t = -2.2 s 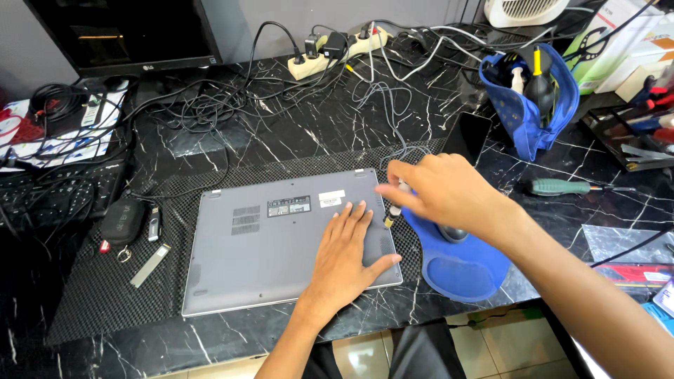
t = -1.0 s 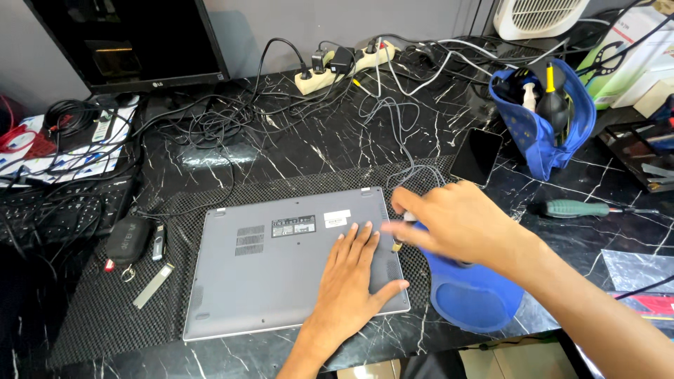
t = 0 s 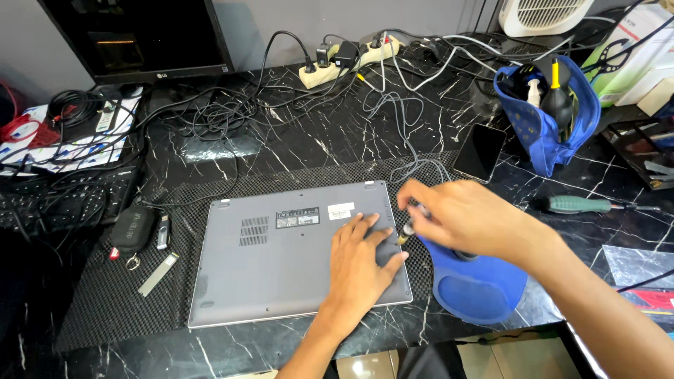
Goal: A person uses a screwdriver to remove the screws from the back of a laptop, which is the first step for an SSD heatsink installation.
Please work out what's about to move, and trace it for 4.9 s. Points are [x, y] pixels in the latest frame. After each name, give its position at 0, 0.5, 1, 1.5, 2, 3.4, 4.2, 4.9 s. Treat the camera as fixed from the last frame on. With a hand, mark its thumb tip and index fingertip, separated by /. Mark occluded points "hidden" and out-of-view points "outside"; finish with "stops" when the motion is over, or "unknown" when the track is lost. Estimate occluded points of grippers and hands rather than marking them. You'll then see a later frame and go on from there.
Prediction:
black and white precision screwdriver: [412, 219] [418, 218] [441, 198] [432, 204] [439, 213] [418, 165] [426, 159] [417, 159]
left hand: [404, 255]/[389, 231] [400, 249]/[396, 242] [363, 230]/[363, 229] [381, 238]/[377, 239] [366, 244]/[377, 238] [370, 186]/[374, 193] [378, 178]/[384, 180] [381, 221]/[365, 183]
right hand: [413, 216]/[407, 206] [415, 222]/[419, 206] [451, 180]/[464, 183] [438, 182]/[452, 189] [450, 190]/[459, 197] [422, 152]/[433, 145] [429, 142]/[441, 139] [417, 151]/[431, 148]

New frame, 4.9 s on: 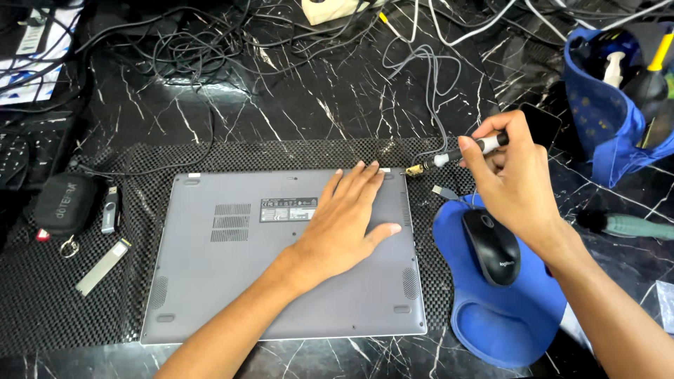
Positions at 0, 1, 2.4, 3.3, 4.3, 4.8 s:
black and white precision screwdriver: [459, 154] [288, 224] [264, 224] [268, 222] [269, 221] [294, 207]
left hand: [398, 227]/[381, 172] [285, 278]/[271, 203] [279, 283]/[268, 208] [279, 283]/[268, 208] [290, 259]/[287, 225] [286, 244]/[290, 231]
right hand: [463, 142]/[482, 141] [284, 220]/[292, 209] [256, 202]/[268, 194] [263, 217]/[262, 201] [293, 243]/[273, 211] [290, 206]/[296, 187]

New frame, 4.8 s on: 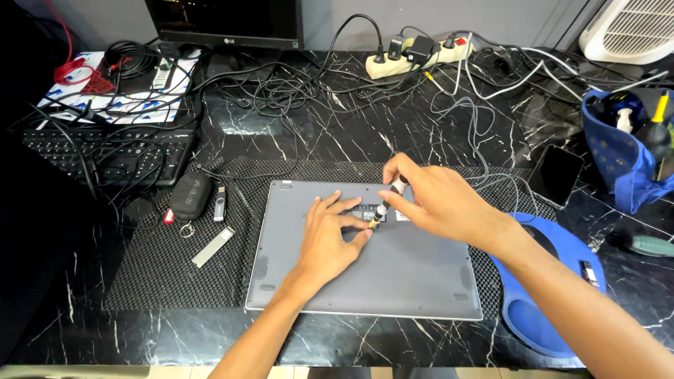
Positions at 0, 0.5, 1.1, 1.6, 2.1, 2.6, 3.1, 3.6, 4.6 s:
black and white precision screwdriver: [389, 198] [412, 189] [422, 215] [423, 220] [428, 222] [423, 229] [406, 233] [387, 241] [396, 231]
left hand: [367, 236]/[369, 227] [359, 215]/[357, 217] [368, 245]/[360, 243] [369, 251]/[370, 248] [364, 250]/[373, 244] [338, 251]/[362, 251] [330, 270]/[356, 250] [329, 282]/[339, 274] [339, 257]/[345, 260]
right hand: [387, 196]/[391, 183] [420, 179]/[428, 167] [431, 196]/[446, 198] [435, 203]/[450, 203] [438, 206]/[454, 207] [438, 214]/[454, 210] [420, 205]/[427, 210] [393, 212]/[405, 217] [400, 213]/[418, 212]

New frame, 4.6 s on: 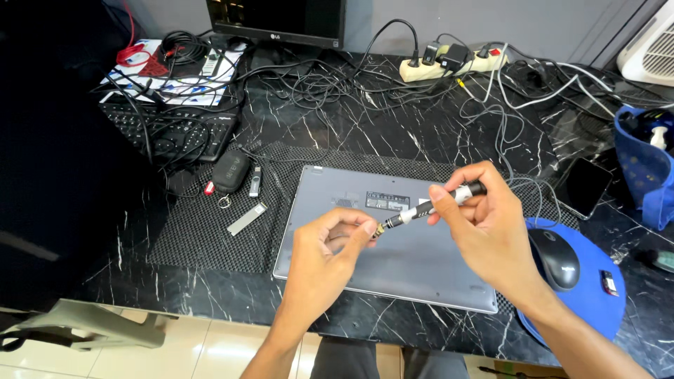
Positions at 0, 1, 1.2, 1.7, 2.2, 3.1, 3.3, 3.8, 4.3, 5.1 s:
black and white precision screwdriver: [425, 208] [314, 199] [299, 201] [277, 195] [277, 195] [278, 194] [276, 195] [281, 194] stops
left hand: [372, 225]/[376, 230] [300, 240]/[282, 211] [301, 239]/[284, 213] [303, 238]/[284, 213] [303, 239]/[284, 214] [302, 241]/[275, 210] [302, 239]/[279, 211] [301, 236]/[285, 218] stops
right hand: [431, 192]/[448, 192] [318, 195]/[324, 181] [298, 200]/[302, 186] [280, 189]/[272, 180] [258, 188]/[278, 180] [267, 189]/[277, 181] [283, 211]/[269, 188] [299, 210]/[276, 192] [271, 189]/[289, 180] [290, 210]/[276, 187]

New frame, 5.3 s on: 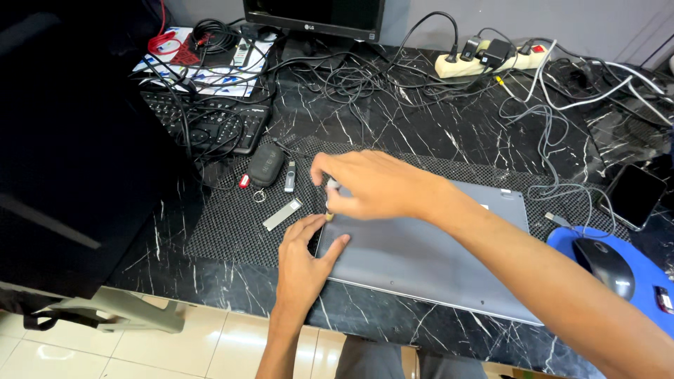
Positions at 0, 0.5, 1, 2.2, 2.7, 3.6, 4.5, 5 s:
black and white precision screwdriver: [332, 193] [331, 193] [331, 192] [334, 190] [421, 174] [542, 254] [543, 255] [549, 249]
left hand: [348, 237]/[326, 217] [348, 237]/[327, 219] [345, 237]/[326, 219] [328, 220]/[326, 223] [323, 231]/[329, 230] [432, 297]/[401, 271] [461, 306]/[461, 272] [490, 340]/[475, 281]
right hand: [330, 194]/[324, 185] [328, 188]/[331, 181] [340, 209]/[321, 186] [330, 187]/[325, 170] [445, 157]/[440, 153] [602, 250]/[599, 240] [603, 254]/[605, 244] [613, 247]/[614, 232]

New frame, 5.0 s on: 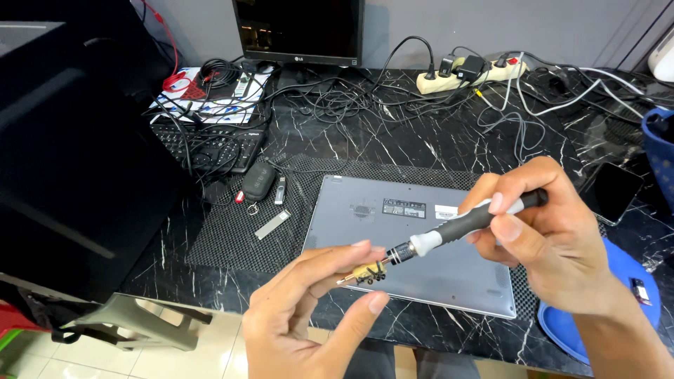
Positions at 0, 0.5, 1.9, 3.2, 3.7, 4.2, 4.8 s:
black and white precision screwdriver: [455, 227] [446, 227] [361, 154] [318, 143] stops
left hand: [384, 294]/[367, 246] [371, 280]/[364, 248] [334, 201]/[314, 168] [344, 192]/[309, 165] [344, 193]/[313, 166] stops
right hand: [499, 220]/[502, 209] [491, 212]/[486, 204] [361, 154]/[366, 143] [309, 129]/[305, 127] [313, 137]/[309, 136] [307, 148]/[312, 139] [315, 141]/[305, 135]

